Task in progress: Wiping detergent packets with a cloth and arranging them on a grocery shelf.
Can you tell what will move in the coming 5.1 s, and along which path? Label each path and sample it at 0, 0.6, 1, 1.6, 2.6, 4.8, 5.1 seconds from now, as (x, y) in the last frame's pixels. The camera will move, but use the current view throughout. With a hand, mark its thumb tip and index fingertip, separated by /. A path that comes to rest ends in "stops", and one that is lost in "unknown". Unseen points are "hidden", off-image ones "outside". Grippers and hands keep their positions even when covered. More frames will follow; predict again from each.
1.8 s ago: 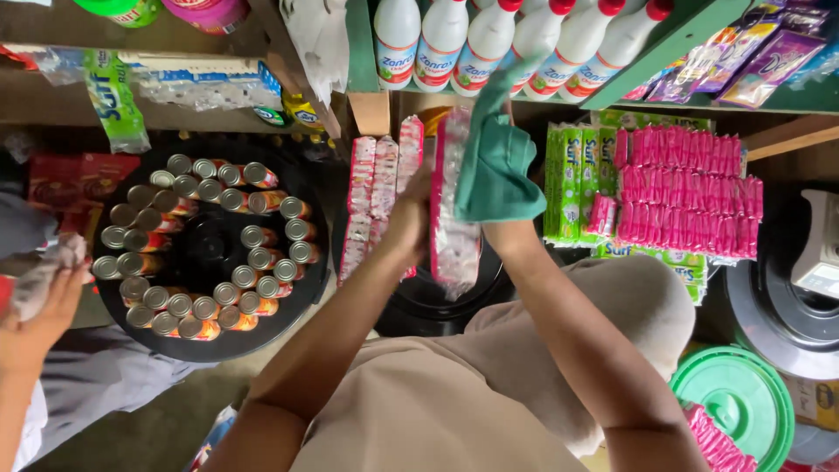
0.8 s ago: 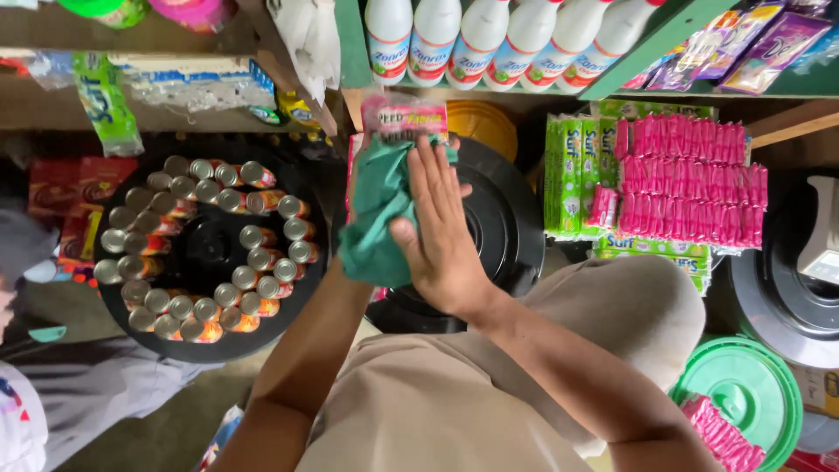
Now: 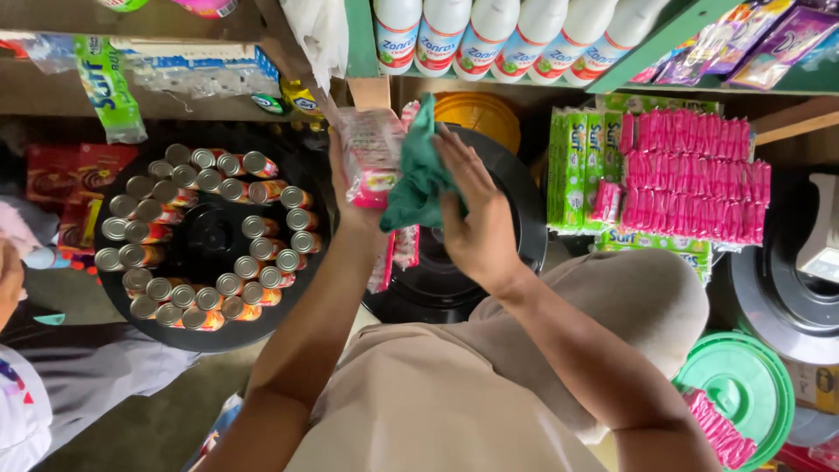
green cloth: (417, 177) (468, 169) (395, 176) outside outside stops
pink Speed detergent multipack: (371, 157) (343, 151) (400, 245) (361, 244) (622, 44) hidden hidden
left hand: (332, 133)/(385, 111) (289, 111)/(356, 98) (386, 183)/(437, 199) (315, 185)/(380, 157) (518, 165)/outside unknown
right hand: (440, 192)/(430, 164) (503, 189)/(490, 155) (443, 189)/(415, 166) outside (603, 236)/(692, 77) unknown

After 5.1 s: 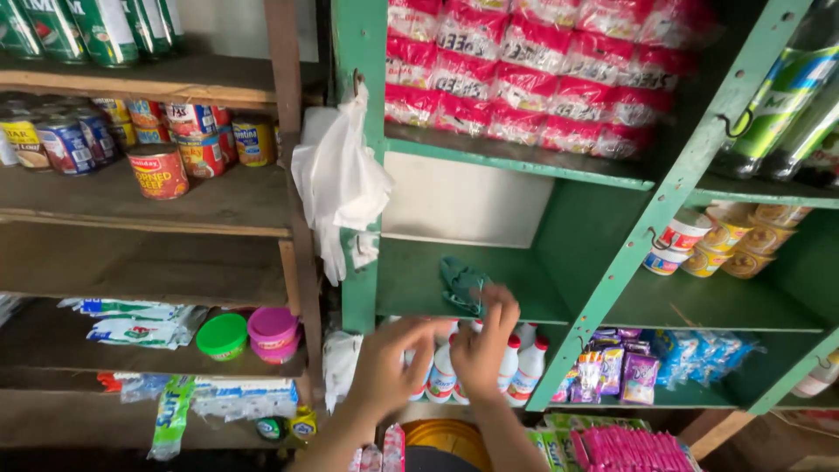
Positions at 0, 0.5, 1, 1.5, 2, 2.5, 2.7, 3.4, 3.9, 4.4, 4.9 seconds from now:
green cloth: (463, 285) (463, 285) outside outside outside outside outside outside outside outside outside
left hand: (431, 332)/(446, 317) outside outside outside outside outside outside outside outside outside outside
right hand: (474, 329)/(480, 291) (473, 338)/(479, 302) (441, 400)/(441, 391) outside outside outside outside outside outside outside outside

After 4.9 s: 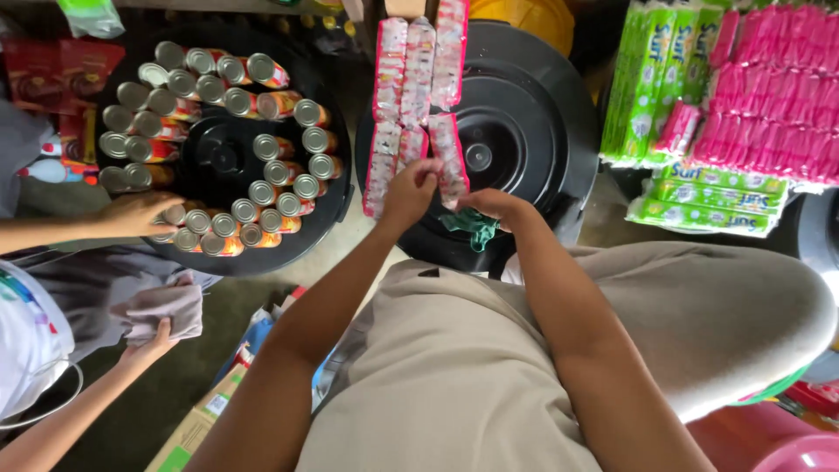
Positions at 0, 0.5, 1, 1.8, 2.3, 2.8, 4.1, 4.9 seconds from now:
green cloth: (472, 226) (485, 201) (484, 200) (422, 122) (409, 101) (360, 184) (474, 74) (470, 129)
pink Speed detergent multipack: (448, 160) (456, 154) (468, 148) (452, 127) (430, 184) (393, 139) (435, 147) (424, 115)
left hand: (434, 175)/(439, 164) (446, 183)/(447, 167) (427, 169)/(428, 162) (398, 106)/(456, 98) (380, 113)/(427, 98) (346, 110)/(383, 90) (402, 118)/(450, 113) (383, 85)/(402, 41)
right hand: (455, 207)/(454, 212) (478, 171)/(472, 179) (480, 167)/(468, 174) (450, 183)/(427, 144) (422, 157)/(396, 112) (387, 187)/(357, 161) (489, 78)/(492, 15) (463, 163)/(483, 112)

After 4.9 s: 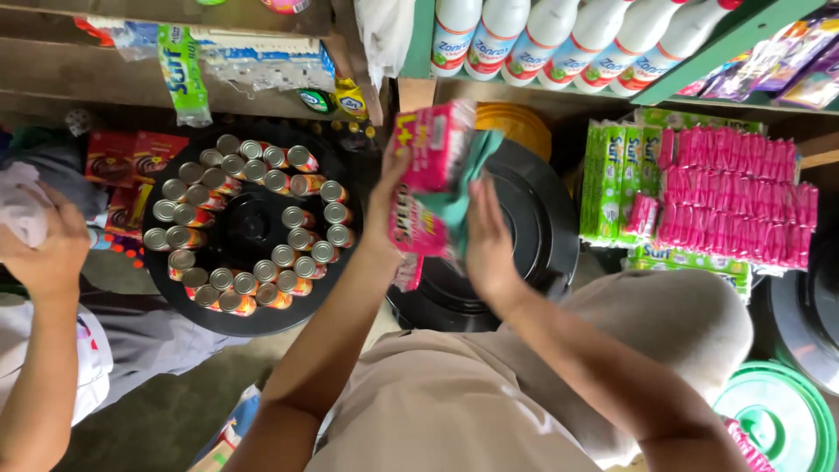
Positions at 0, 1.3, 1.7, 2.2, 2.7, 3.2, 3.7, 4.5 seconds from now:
green cloth: (465, 190) (435, 172) (461, 158) (476, 151) (441, 149) (428, 178) (397, 165) (518, 136)
pink Speed detergent multipack: (430, 177) (432, 174) (429, 192) (429, 182) (424, 188) (406, 147) (392, 133) (450, 187)
left hand: (402, 150)/(418, 123) (405, 165)/(434, 145) (401, 162)/(441, 146) (396, 158)/(431, 141) (391, 155)/(422, 134) (385, 129)/(429, 110) (368, 122)/(408, 122) (417, 156)/(467, 147)
right hand: (459, 216)/(476, 178) (424, 204)/(430, 151) (454, 157)/(473, 102) (470, 147)/(482, 98) (469, 132)/(462, 110) (435, 193)/(443, 134) (434, 207)/(397, 170) (527, 144)/(505, 121)

